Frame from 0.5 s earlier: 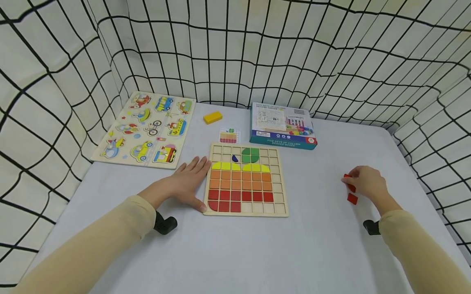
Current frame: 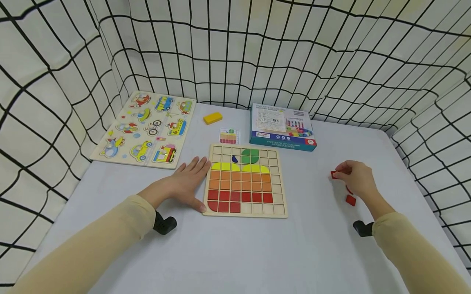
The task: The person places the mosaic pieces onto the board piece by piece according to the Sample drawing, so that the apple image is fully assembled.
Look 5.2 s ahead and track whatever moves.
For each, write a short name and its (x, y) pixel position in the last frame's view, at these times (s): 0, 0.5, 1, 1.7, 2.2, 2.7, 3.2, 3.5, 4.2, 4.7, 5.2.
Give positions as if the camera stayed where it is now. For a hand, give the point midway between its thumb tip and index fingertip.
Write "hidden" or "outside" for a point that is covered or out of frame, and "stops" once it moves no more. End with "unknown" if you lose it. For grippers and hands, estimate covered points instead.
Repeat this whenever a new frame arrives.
red square mosaic tile: (334, 175) (265, 198) (248, 207) stops
red square mosaic tile: (351, 200) (351, 200) (351, 200) (351, 200) (351, 200) (350, 200) (350, 199) (340, 196) (261, 207) stops
right hand: (323, 174) (258, 191) (238, 205) (242, 210) (264, 200) (338, 197) (341, 202) (330, 196) (255, 204) (248, 206) (252, 208)

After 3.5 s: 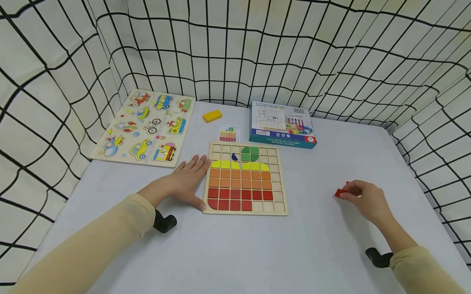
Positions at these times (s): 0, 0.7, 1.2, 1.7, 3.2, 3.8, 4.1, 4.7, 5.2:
red square mosaic tile: (340, 194) (261, 205) stops
red quarter-circle mosaic tile: (348, 183) (348, 183) (348, 183) (348, 183) (349, 186) (296, 187) (271, 206) stops
right hand: (330, 194) (255, 202) (248, 204) (252, 206) (340, 185) (286, 187) (263, 202) (260, 204) (264, 206)

